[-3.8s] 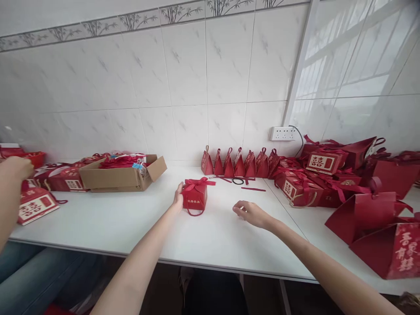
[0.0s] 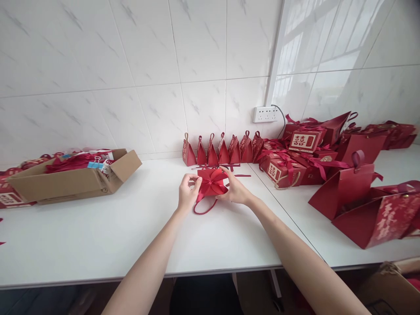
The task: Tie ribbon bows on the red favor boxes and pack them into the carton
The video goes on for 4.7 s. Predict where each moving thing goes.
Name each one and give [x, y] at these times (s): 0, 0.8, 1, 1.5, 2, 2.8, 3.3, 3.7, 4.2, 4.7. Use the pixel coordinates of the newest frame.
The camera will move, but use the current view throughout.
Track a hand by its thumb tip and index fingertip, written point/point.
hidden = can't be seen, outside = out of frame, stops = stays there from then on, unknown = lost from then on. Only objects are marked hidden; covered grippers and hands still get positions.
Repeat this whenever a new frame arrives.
red favor box with ribbon bow and cord handle: [212, 183] [211, 183] [212, 182] [211, 184] [210, 185] [213, 182] [215, 182] [214, 180] [210, 184] [212, 196]
left hand: [200, 178]/[199, 180] [199, 176]/[197, 177] [199, 176]/[197, 178] [211, 183]/[197, 170] [210, 183]/[199, 171] [207, 186]/[200, 177] [204, 188]/[201, 192] [202, 190]/[196, 195] [203, 179]/[196, 186] [203, 178]/[196, 186]
right hand: [216, 197]/[217, 167] [216, 197]/[218, 165] [216, 197]/[219, 164] [215, 195]/[218, 165] [220, 179]/[216, 169] [217, 196]/[219, 165] [220, 194]/[222, 164] [219, 193]/[222, 164] [214, 198]/[218, 164] [223, 173]/[217, 176]

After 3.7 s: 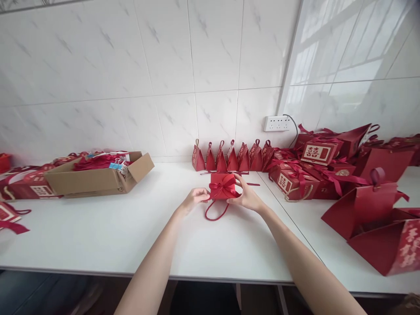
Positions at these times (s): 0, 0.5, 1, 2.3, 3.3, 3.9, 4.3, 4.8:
red favor box with ribbon bow and cord handle: [223, 186] [220, 190] [221, 202] [221, 205] [226, 201] [221, 194] stops
left hand: [211, 196]/[205, 200] [213, 185]/[206, 191] [212, 184]/[206, 192] [211, 186]/[207, 193] [217, 184]/[210, 193] [210, 186]/[205, 193] [212, 190]/[207, 196] [213, 192]/[210, 198]
right hand: [227, 200]/[231, 171] [223, 205]/[228, 171] [232, 181]/[226, 183] [227, 198]/[229, 198] [236, 183]/[240, 190] [233, 186]/[237, 192] [235, 180]/[241, 191] [234, 188]/[240, 193]

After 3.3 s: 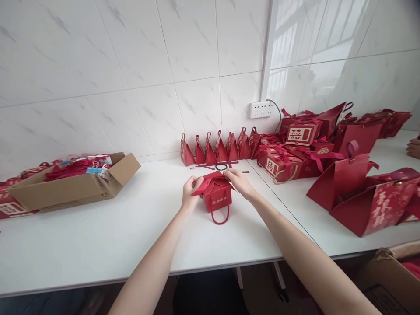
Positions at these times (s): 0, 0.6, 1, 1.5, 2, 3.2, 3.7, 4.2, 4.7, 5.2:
red favor box with ribbon bow and cord handle: [216, 192] [211, 186] [211, 186] [212, 184] [211, 183] [211, 183] [213, 183] [213, 184] [212, 185] [215, 187]
left hand: [205, 177]/[199, 187] [199, 180]/[194, 188] [201, 183]/[197, 190] [202, 185]/[199, 191] [201, 181]/[197, 190] [201, 177]/[195, 188] [200, 178]/[194, 188] [202, 178]/[197, 182] [199, 174]/[201, 174] [216, 185]/[204, 174]
right hand: [224, 173]/[229, 179] [222, 176]/[226, 182] [222, 171]/[229, 180] [223, 178]/[229, 182] [223, 180]/[226, 182] [223, 181]/[227, 188] [227, 167]/[227, 171] [221, 178]/[225, 173] [221, 180]/[224, 177] [229, 188]/[230, 199]

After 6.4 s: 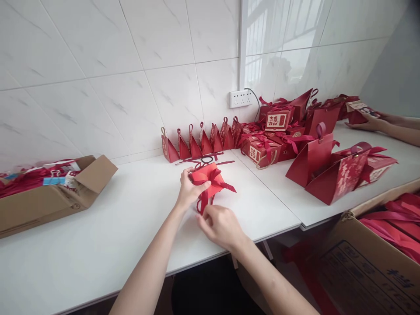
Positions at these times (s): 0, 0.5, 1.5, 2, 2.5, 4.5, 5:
red favor box with ribbon bow and cord handle: [206, 181] [207, 181] [208, 179] [211, 179] [212, 179] outside hidden
right hand: [204, 212]/[210, 220] [219, 171]/[223, 176] [224, 169]/[227, 175] [209, 179]/[219, 168] unknown

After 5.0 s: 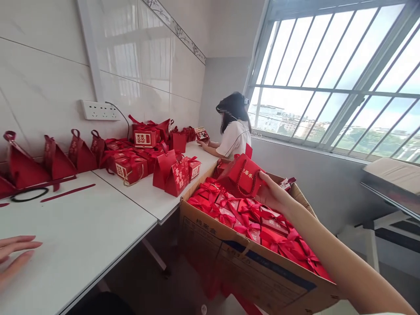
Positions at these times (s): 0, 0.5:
red favor box with ribbon bow and cord handle: [241, 178] [271, 172]
right hand: [256, 172]/[248, 177] [277, 171]/[276, 171]

